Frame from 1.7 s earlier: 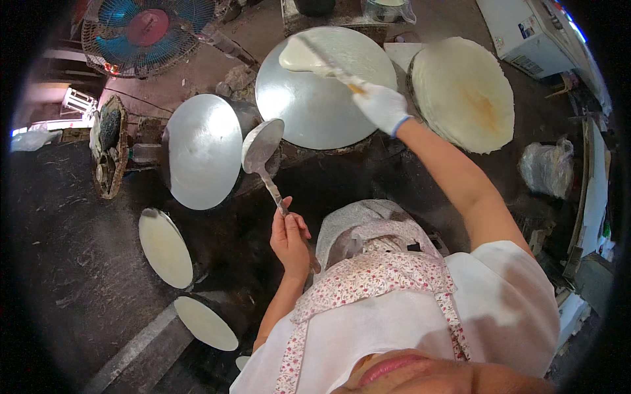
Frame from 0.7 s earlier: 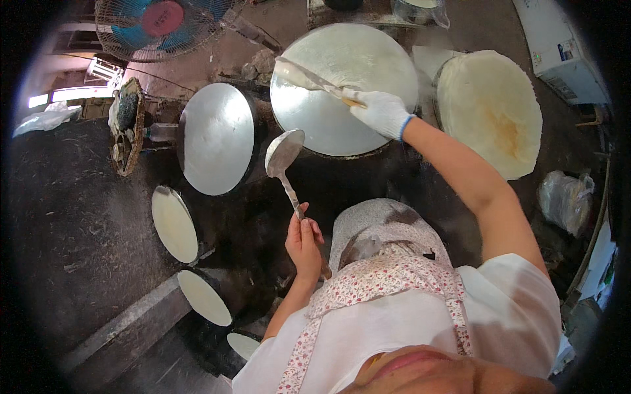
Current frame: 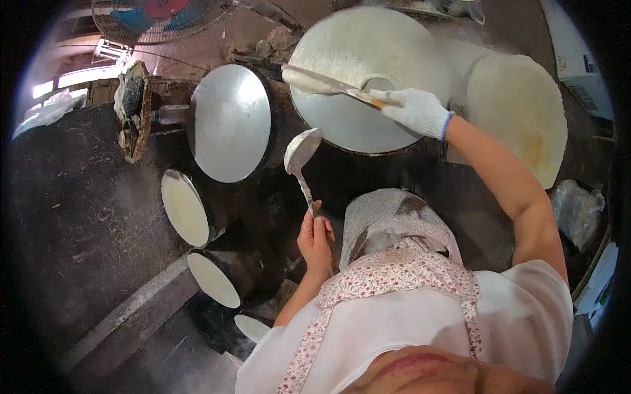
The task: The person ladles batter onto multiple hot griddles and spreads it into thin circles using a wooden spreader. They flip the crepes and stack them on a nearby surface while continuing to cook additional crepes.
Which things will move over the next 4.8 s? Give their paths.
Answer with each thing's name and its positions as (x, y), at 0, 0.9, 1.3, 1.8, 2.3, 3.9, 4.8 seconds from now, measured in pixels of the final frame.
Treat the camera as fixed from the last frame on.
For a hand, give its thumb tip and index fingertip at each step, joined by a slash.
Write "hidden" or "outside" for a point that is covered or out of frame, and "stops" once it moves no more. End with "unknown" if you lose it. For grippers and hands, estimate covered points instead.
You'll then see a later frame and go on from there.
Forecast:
metal ladle with wooden handle: (305, 187) (306, 137) (233, 155) (174, 193) (194, 189) (271, 172) (338, 134)
long flat spreader with wooden handle: (340, 87) (371, 105) (393, 97) (361, 132) (378, 139) (397, 135) (407, 141)
left hand: (319, 218)/(318, 203) (318, 180)/(304, 159) (273, 199)/(256, 168) (202, 224)/(190, 197) (215, 223)/(206, 198) (279, 219)/(280, 186) (338, 143)/(345, 141)
right hand: (389, 107)/(379, 92) (421, 126)/(408, 112) (402, 157)/(400, 134) (351, 155)/(356, 140) (366, 154)/(373, 137) (389, 150)/(396, 134) (410, 157)/(412, 139)

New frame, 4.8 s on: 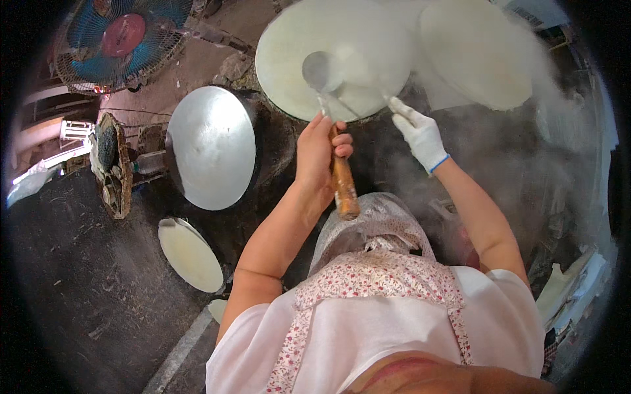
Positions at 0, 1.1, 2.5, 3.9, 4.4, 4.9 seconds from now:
metal ladle with wooden handle: (324, 106) (205, 171) (199, 212) (218, 231) (232, 236) (237, 231)
long flat spreader with wooden handle: (388, 99) (297, 110) (222, 132) (203, 144) (235, 115) (203, 141)
left hand: (328, 115)/(333, 112) (201, 174)/(203, 181) (219, 238)/(205, 224) (242, 255)/(227, 243) (259, 255)/(243, 245) (263, 249)/(247, 239)
right hand: (398, 112)/(393, 97) (317, 161)/(323, 116) (238, 159)/(235, 139) (225, 155)/(222, 141) (235, 122)/(230, 112) (223, 143)/(223, 134)

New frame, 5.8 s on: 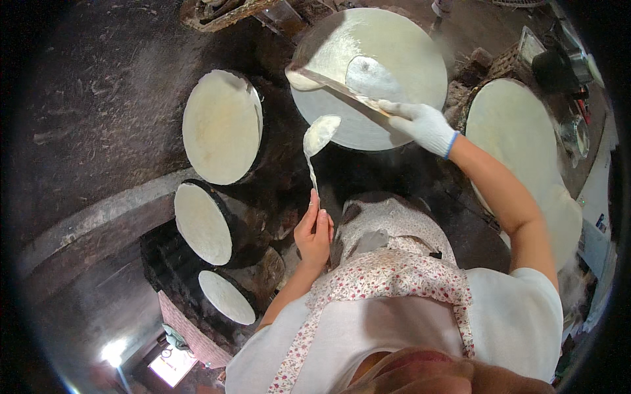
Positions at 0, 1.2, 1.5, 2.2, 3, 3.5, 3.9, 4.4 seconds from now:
metal ladle with wooden handle: (313, 175) (301, 137) (318, 151) (177, 208) (235, 200) (256, 222) (261, 236) (280, 231)
long flat spreader with wooden handle: (347, 93) (368, 106) (414, 113) (357, 123) (377, 134) (374, 134) (356, 163) (424, 109)
left hand: (324, 212)/(315, 190) (316, 172)/(305, 152) (318, 194)/(313, 168) (190, 232)/(207, 211) (240, 224)/(252, 222) (267, 244)/(277, 242) (276, 257)/(287, 254) (292, 254)/(301, 253)
right hand: (391, 117)/(384, 104) (408, 126)/(398, 114) (444, 163)/(443, 140) (342, 165)/(356, 140) (367, 184)/(379, 163) (388, 169)/(389, 149) (366, 194)/(371, 177) (421, 146)/(421, 129)

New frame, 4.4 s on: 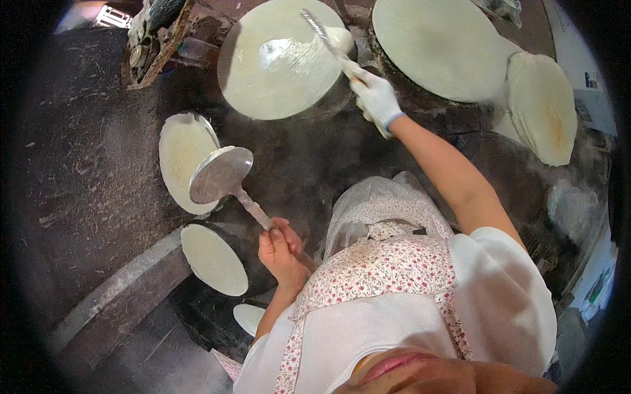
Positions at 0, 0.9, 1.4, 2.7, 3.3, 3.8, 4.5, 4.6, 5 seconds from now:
metal ladle with wooden handle: (253, 209) (233, 194) (227, 199) (242, 121) (216, 134) (280, 58) outside outside (396, 4)
long flat spreader with wooden handle: (337, 53) (305, 57) (314, 63) (306, 76) (339, 62) (326, 113) (464, 30) (455, 26) (429, 27)
left hand: (275, 228)/(283, 224) (249, 217)/(258, 215) (239, 219)/(248, 217) (242, 124)/(249, 124) (212, 143)/(226, 125) (274, 64)/(286, 56) (436, 3)/(438, 4) (436, 4)/(438, 6) (400, 10)/(404, 11)
right hand: (353, 84)/(347, 72) (319, 83)/(321, 71) (326, 90)/(328, 74) (333, 101)/(332, 87) (349, 82)/(352, 71) (339, 133)/(332, 113) (474, 63)/(474, 54) (467, 59)/(466, 50) (448, 60)/(444, 47)

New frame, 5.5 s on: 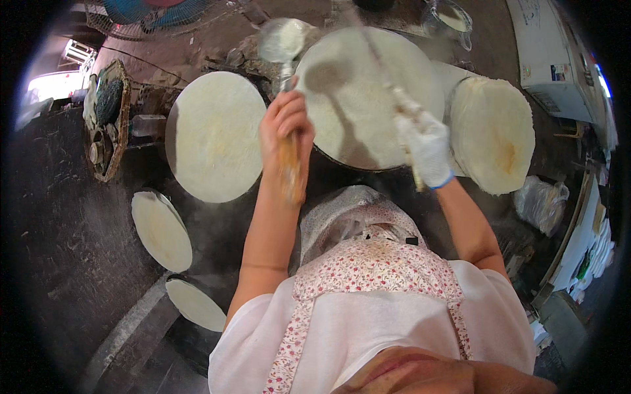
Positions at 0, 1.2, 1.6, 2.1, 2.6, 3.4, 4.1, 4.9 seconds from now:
metal ladle with wooden handle: (287, 84) (226, 312) (234, 342) (216, 339) (236, 352) (259, 359) (254, 358) (271, 354)
long flat spreader with wooden handle: (388, 79) (294, 161) (134, 175) (136, 164) (111, 328) (163, 260) (158, 272) (124, 193)
thin round crepe with browned center: (162, 231) (162, 231) (162, 231) (175, 208) (146, 344) (206, 290) (205, 296) (197, 258)
left hand: (278, 92)/(289, 76) (230, 322)/(229, 304) (245, 353)/(237, 340) (229, 352)/(219, 337) (247, 362)/(239, 349) (269, 366)/(261, 357) (262, 365)/(257, 355) (279, 362)/(271, 350)
right hand: (396, 116)/(393, 96) (308, 188)/(298, 162) (153, 179)/(153, 174) (145, 163)/(146, 157) (120, 332)/(118, 323) (178, 260)/(177, 252) (166, 275)/(165, 263) (183, 218)/(178, 194)

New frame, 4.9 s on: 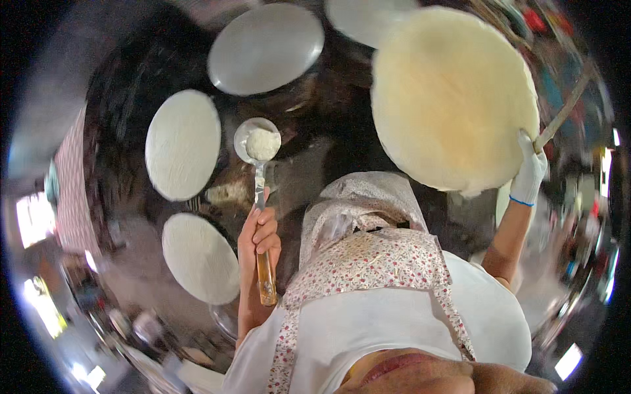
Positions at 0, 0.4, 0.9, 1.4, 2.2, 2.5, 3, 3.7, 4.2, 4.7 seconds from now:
metal ladle with wooden handle: (260, 187) (372, 199) (379, 183) (281, 184) (251, 264) (276, 258) (232, 262) (206, 312) (143, 265) outside
long flat spreader with wooden handle: (560, 116) (557, 302) (441, 244) (380, 136) (228, 243) (246, 244) (233, 254) (167, 299) (147, 139) outside
thin round crepe with browned center: (454, 98) (541, 299) (487, 279) (492, 229) hidden hidden hidden hidden hidden hidden
left hand: (252, 207)/(265, 186) (338, 204)/(366, 194) (354, 195)/(380, 187) (268, 202)/(277, 182) (259, 269)/(253, 260) (280, 260)/(278, 254) (233, 264)/(239, 269) (206, 319)/(212, 327) (148, 260)/(137, 259) outside
right hand: (522, 126)/(522, 119) (549, 303)/(551, 302) (440, 278)/(446, 279) (397, 194)/(403, 159) (236, 233)/(236, 233) (252, 231)/(254, 231) (250, 248)/(244, 245) (205, 281)/(182, 284) (206, 147)/(189, 134) outside

